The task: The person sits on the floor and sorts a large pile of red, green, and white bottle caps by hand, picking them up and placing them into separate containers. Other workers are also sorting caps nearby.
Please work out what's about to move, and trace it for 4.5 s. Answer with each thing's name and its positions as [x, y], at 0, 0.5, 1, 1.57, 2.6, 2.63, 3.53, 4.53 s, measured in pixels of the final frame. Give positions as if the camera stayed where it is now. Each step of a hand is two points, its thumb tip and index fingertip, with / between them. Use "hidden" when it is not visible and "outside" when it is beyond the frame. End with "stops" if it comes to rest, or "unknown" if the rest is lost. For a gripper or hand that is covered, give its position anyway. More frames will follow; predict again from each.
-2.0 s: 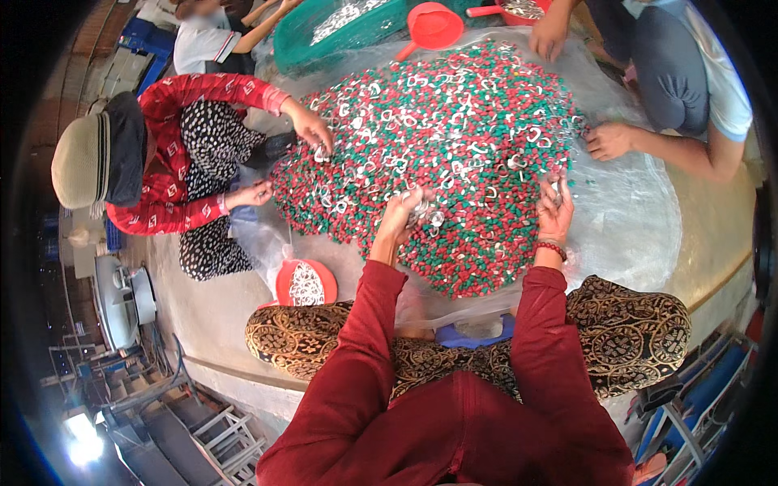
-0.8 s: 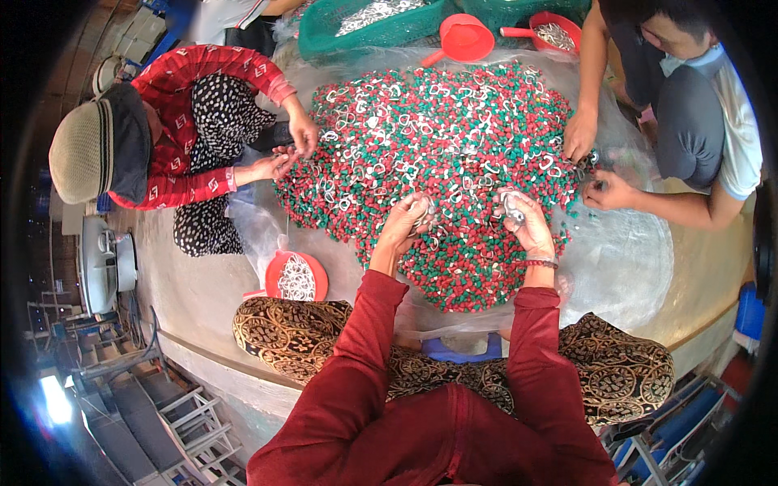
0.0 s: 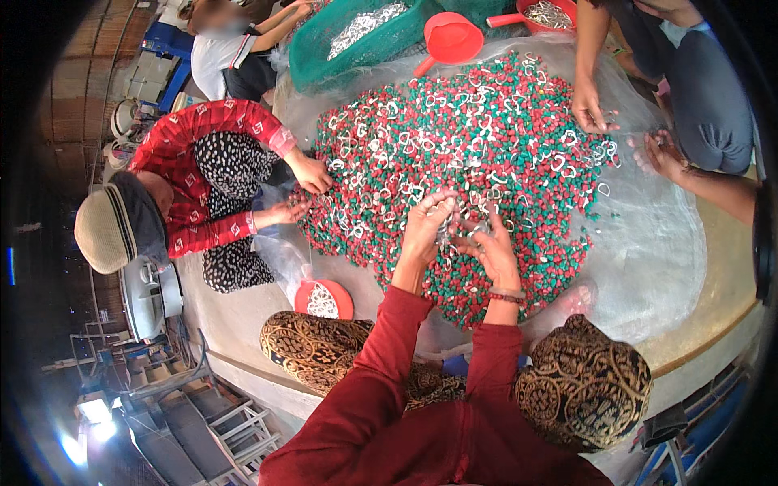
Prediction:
bunch of silver metal rings: [477, 227] [512, 233] [533, 236] [540, 248] [521, 223] [526, 210] hidden [514, 214]
left hand: [449, 199]/[454, 193] [484, 179]/[484, 176] [482, 156]/[482, 154] [515, 169]/[517, 162] [448, 230]/[446, 219] [447, 229]/[445, 219] [454, 271]/[443, 258] [497, 226]/[459, 188]
right hand: [474, 232]/[483, 204] [528, 217]/[518, 215] [556, 225]/[542, 217] [557, 228]/[543, 226] [528, 203]/[519, 203] [529, 186]/[520, 186] [487, 204]/[482, 176] [510, 228]/[523, 189]

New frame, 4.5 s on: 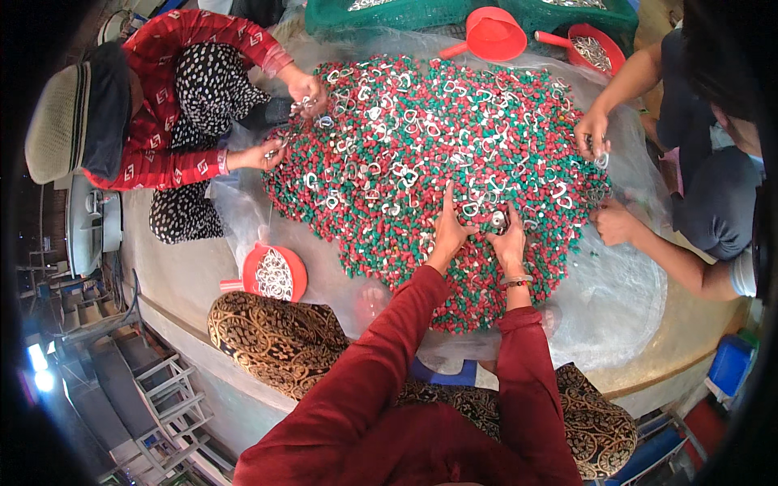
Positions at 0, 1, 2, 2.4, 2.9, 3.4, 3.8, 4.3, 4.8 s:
silver metal D-ring: hidden hidden hidden hidden hidden hidden [442, 241] [211, 288] [133, 390]
left hand: [477, 231]/[448, 183] [448, 187]/[454, 157] [443, 216]/[446, 207] [414, 224]/[419, 212] [415, 263]/[413, 249] [424, 249]/[428, 245] [426, 244]/[428, 237] [206, 296]/[221, 270] [136, 394]/[136, 378]
right hand: [489, 235]/[512, 201] [487, 191]/[480, 171] [537, 258]/[538, 245] [545, 256]/[551, 244] [476, 253]/[488, 254] [476, 261]/[482, 258] [462, 243]/[469, 239] [221, 294]/[211, 298] [137, 389]/[127, 399]

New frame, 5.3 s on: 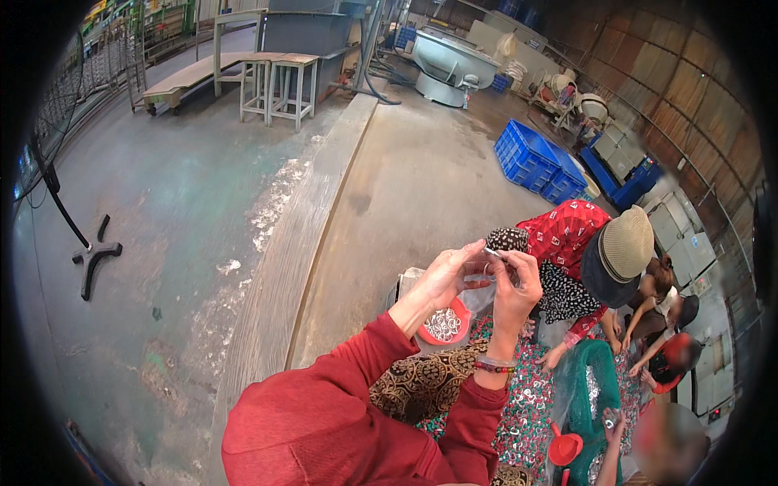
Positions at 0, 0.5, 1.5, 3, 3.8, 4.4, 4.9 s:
silver metal D-ring: [490, 258] [489, 255] [476, 320] hidden hidden hidden hidden
left hand: [477, 243]/[487, 255] [472, 246]/[485, 255] [480, 299]/[484, 309] [457, 432]/[463, 429] [440, 443]/[447, 435] [496, 423]/[489, 422] [446, 433]/[455, 431]
right hand: [498, 259]/[503, 252] [495, 260]/[497, 259] [539, 332]/[544, 328] outside outside [448, 455]/[455, 455] [442, 449]/[448, 450]

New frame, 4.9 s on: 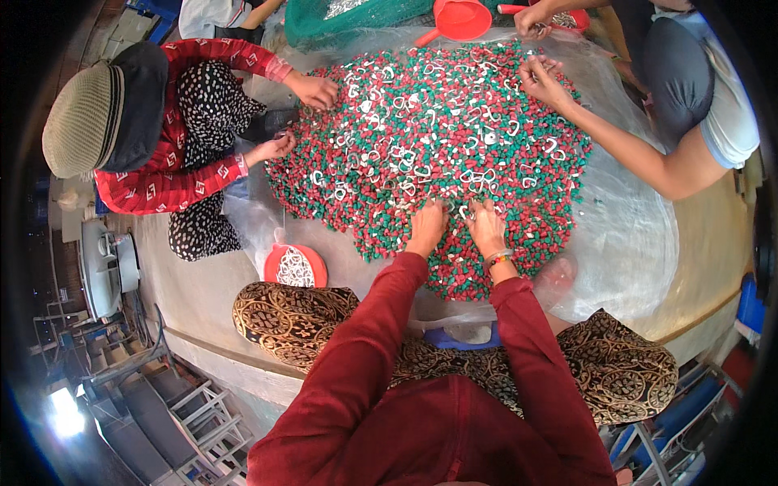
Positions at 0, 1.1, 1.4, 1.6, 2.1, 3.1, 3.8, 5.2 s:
bunch of silver metal rings: hidden [447, 199] [452, 194] [469, 186] [467, 197] [463, 223] hidden [425, 225]
left hand: [446, 216]/[442, 203] [450, 198]/[452, 188] [450, 171]/[460, 173] [478, 190]/[472, 191] [457, 182]/[455, 185] [454, 198]/[467, 198] [434, 196]/[443, 201] [411, 211]/[419, 206]
right hand: [471, 220]/[473, 209] [529, 196]/[515, 201] [532, 196]/[518, 199] [544, 197]/[530, 195] [515, 194]/[512, 203] [456, 213]/[460, 209] [492, 148]/[494, 136] [548, 142]/[539, 127]

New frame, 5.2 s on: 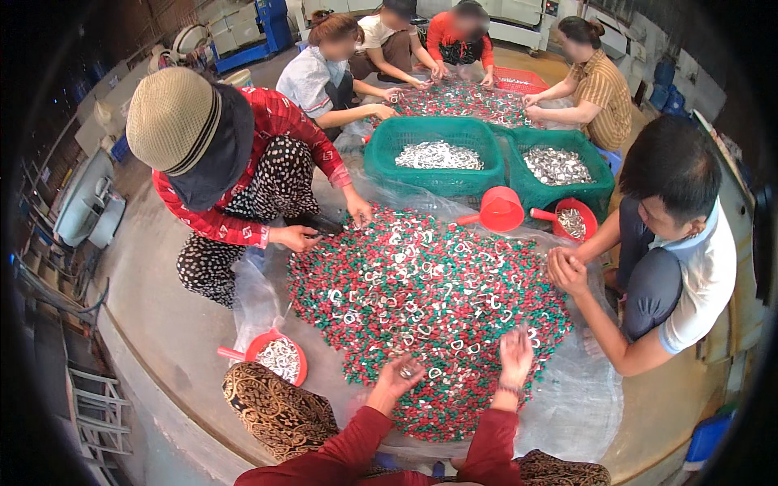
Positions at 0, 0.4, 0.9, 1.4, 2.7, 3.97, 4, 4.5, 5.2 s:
bunch of silver metal rings: hidden hidden hidden hidden hidden hidden hidden [492, 387] [520, 401]
left hand: [400, 356]/[408, 354] [418, 194]/[424, 187] [442, 389]/[453, 372] [426, 371]/[444, 373] [428, 395]/[427, 390] [439, 372]/[436, 367] [441, 369]/[436, 365] [493, 388]/[495, 382] [460, 373]/[459, 367]
right hand: [529, 332]/[527, 320] [547, 373]/[545, 360] [561, 389]/[575, 386] [538, 394]/[545, 386] [463, 397]/[477, 385] [451, 403]/[456, 389] [459, 399]/[464, 386] [507, 380]/[496, 369] [525, 398]/[541, 381]

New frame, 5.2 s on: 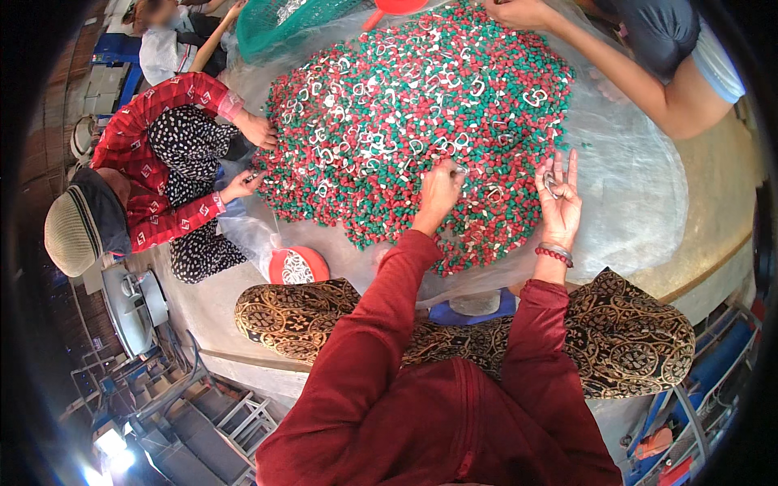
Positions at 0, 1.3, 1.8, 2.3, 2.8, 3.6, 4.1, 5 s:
bunch of silver metal rings: [553, 186] [521, 183] [523, 185] [513, 181] [520, 183] [521, 176] [537, 204] [527, 182]
left hand: [466, 177]/[462, 171] [521, 138]/[517, 126] [531, 111]/[531, 102] [510, 90]/[518, 91] [480, 61]/[483, 60] [489, 148]/[494, 131] [478, 157]/[476, 147] [501, 135]/[496, 126]
right hand: [556, 180]/[569, 151] [545, 164]/[525, 152] [530, 171]/[533, 154] [526, 166]/[527, 154] [535, 165]/[529, 153] [537, 158]/[528, 155] [550, 192]/[548, 188] [554, 168]/[540, 177]

